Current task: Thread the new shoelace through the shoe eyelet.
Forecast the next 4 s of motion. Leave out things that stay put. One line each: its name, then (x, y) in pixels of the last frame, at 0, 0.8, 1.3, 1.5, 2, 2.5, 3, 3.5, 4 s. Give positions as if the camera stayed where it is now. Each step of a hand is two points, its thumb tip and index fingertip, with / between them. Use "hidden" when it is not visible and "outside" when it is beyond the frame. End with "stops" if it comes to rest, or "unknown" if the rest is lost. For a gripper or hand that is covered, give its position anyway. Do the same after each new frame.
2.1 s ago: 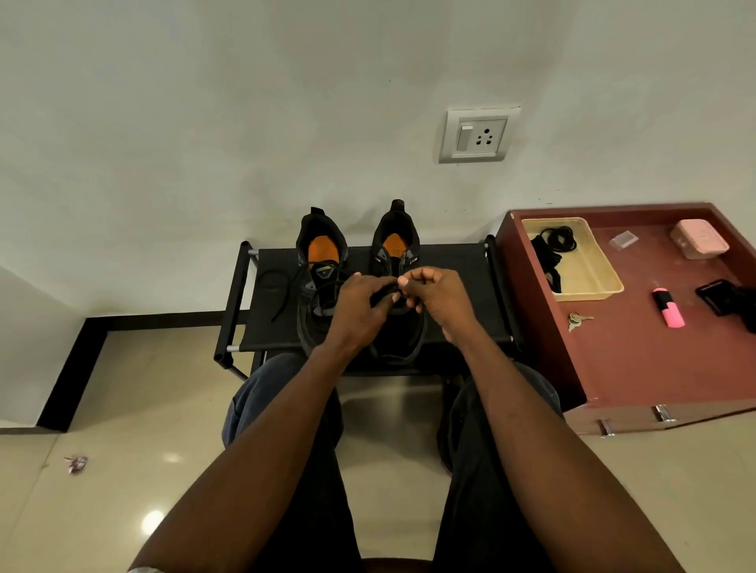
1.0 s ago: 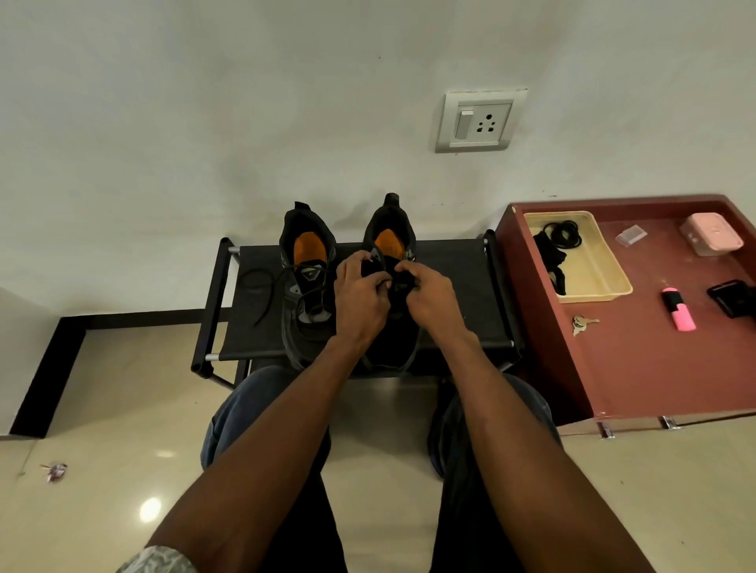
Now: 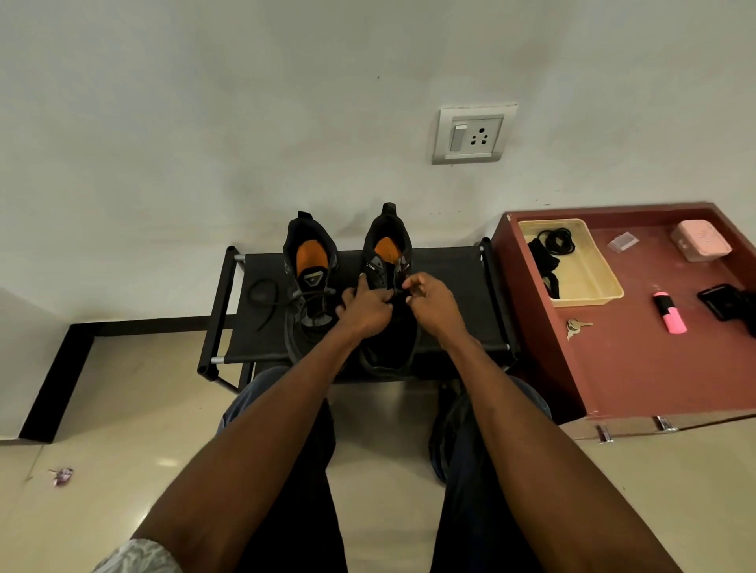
black shoelace: (400, 293) (420, 245) (411, 288) (410, 293) (424, 252) (446, 204) (422, 280) (390, 291) (387, 294)
left hand: (389, 303)/(398, 297) (395, 331)/(382, 264) (398, 326)/(389, 260) (394, 329)/(384, 263) (395, 331)/(383, 262) (395, 334)/(384, 264) (390, 305)/(370, 252) (367, 286)/(357, 305) (357, 294)/(339, 313)
right hand: (413, 299)/(406, 290) (459, 203)/(452, 199) (418, 303)/(410, 281) (419, 305)/(414, 296) (445, 232)/(443, 222) (481, 137)/(499, 124) (462, 258)/(468, 237) (415, 285)/(416, 296) (427, 289)/(426, 288)

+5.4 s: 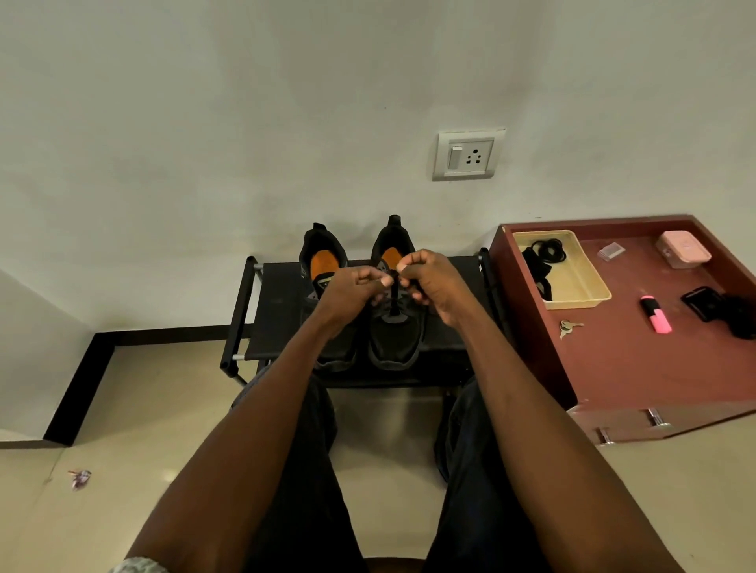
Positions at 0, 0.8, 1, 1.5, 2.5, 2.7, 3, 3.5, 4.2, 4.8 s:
black shoelace: (393, 280) (375, 271) (371, 267) (398, 287) (400, 291) (401, 290) (403, 287) (400, 288) (403, 294) (409, 274)
left hand: (388, 279)/(391, 283) (347, 263)/(355, 267) (296, 265)/(303, 262) (395, 285)/(397, 277) (390, 286)/(392, 286) (393, 283)/(396, 283) (393, 282)/(385, 266) (399, 290)/(389, 293) (402, 296)/(400, 279) (401, 318)/(389, 257)
right hand: (402, 271)/(402, 267) (392, 281)/(388, 288) (414, 274)/(401, 277) (409, 283)/(409, 280) (409, 289)/(414, 285) (408, 289)/(414, 285) (410, 290)/(415, 285) (408, 290)/(413, 285) (410, 291)/(413, 287) (422, 263)/(418, 267)

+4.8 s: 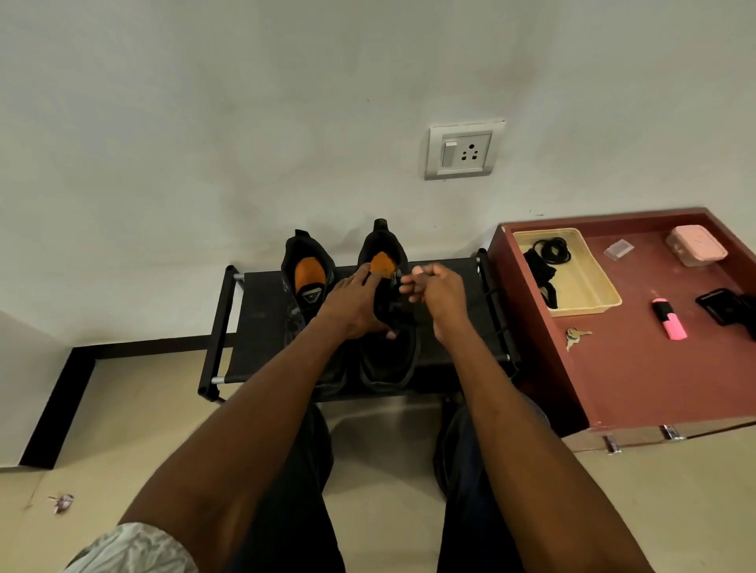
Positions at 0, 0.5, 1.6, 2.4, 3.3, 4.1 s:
black shoelace: (400, 287) (436, 215) (418, 223) (401, 310) (391, 293) (396, 301)
left hand: (393, 334)/(379, 266) (396, 335)/(380, 263) (393, 339)/(379, 267) (381, 302)/(361, 262) (360, 303)/(368, 304) (352, 299)/(358, 297)
right hand: (415, 274)/(410, 280) (442, 190)/(442, 170) (437, 173)/(442, 159) (409, 315)/(416, 316) (429, 277)/(428, 277) (453, 303)/(447, 292)

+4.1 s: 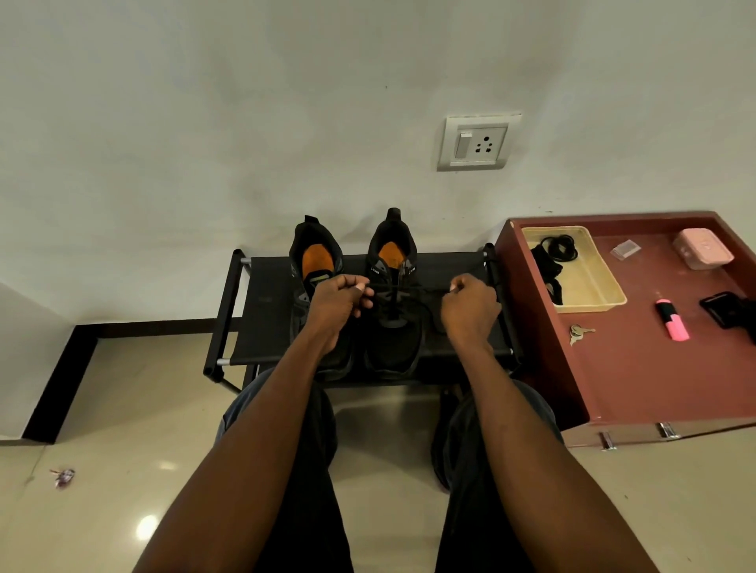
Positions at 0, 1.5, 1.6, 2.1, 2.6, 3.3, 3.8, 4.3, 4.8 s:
black shoelace: (404, 292) (384, 293) (383, 291) (386, 291) (386, 290) (357, 204) (381, 289) (355, 212) (359, 199)
left hand: (360, 287)/(366, 286) (372, 286)/(376, 280) (374, 288)/(376, 279) (377, 291)/(375, 280) (380, 291)/(378, 283) (316, 129)/(317, 126) (377, 306)/(376, 284) (326, 162)/(327, 148) (332, 139)/(328, 124)
right hand: (460, 296)/(454, 285) (403, 289)/(405, 300) (402, 291)/(402, 302) (395, 291)/(390, 288) (397, 291)/(388, 288) (382, 319)/(393, 281) (383, 316)/(393, 276) (383, 318)/(403, 264) (383, 317)/(405, 266)

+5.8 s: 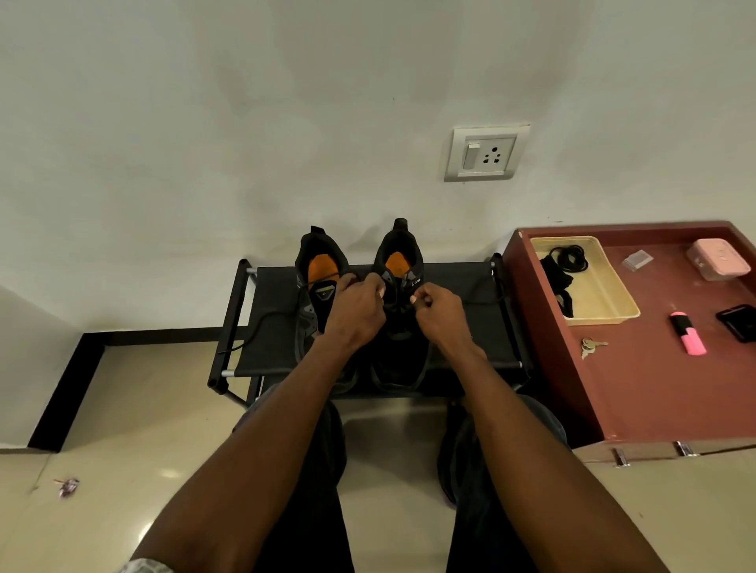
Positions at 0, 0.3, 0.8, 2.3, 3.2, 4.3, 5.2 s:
left hand: (372, 294)/(379, 293) (387, 294)/(379, 310) (368, 290)/(371, 305) (359, 300)/(372, 295) (382, 297)/(382, 300) (377, 294)/(379, 282) (379, 296)/(384, 288)
right hand: (416, 298)/(415, 305) (423, 299)/(424, 311) (433, 296)/(429, 305) (486, 292)/(472, 298) (410, 309)/(407, 290) (411, 297)/(406, 306) (405, 294)/(396, 290)

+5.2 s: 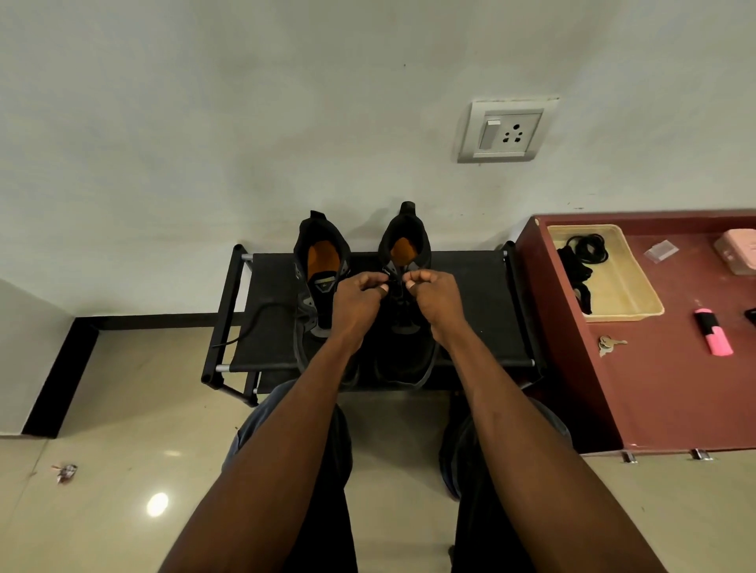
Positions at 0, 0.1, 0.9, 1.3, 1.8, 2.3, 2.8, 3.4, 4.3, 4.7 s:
black shoelace: (397, 281) (397, 281) (360, 170) (386, 282) (365, 211) (372, 198) (389, 277) (421, 288) (413, 292) (394, 273)
left hand: (383, 288)/(388, 279) (388, 285)/(390, 278) (294, 66)/(298, 63) (376, 292)/(376, 271) (332, 156)/(331, 145) (341, 134)/(337, 118) (373, 274)/(375, 270) (391, 313)/(403, 271) (407, 292)/(409, 291) (342, 272)/(343, 262)
right hand: (411, 286)/(401, 281) (415, 288)/(401, 282) (396, 305)/(416, 286) (396, 306)/(415, 286) (397, 307)/(416, 261) (398, 308)/(416, 262) (405, 300)/(412, 274) (427, 280)/(425, 277) (419, 283)/(421, 283) (436, 286)/(430, 284)

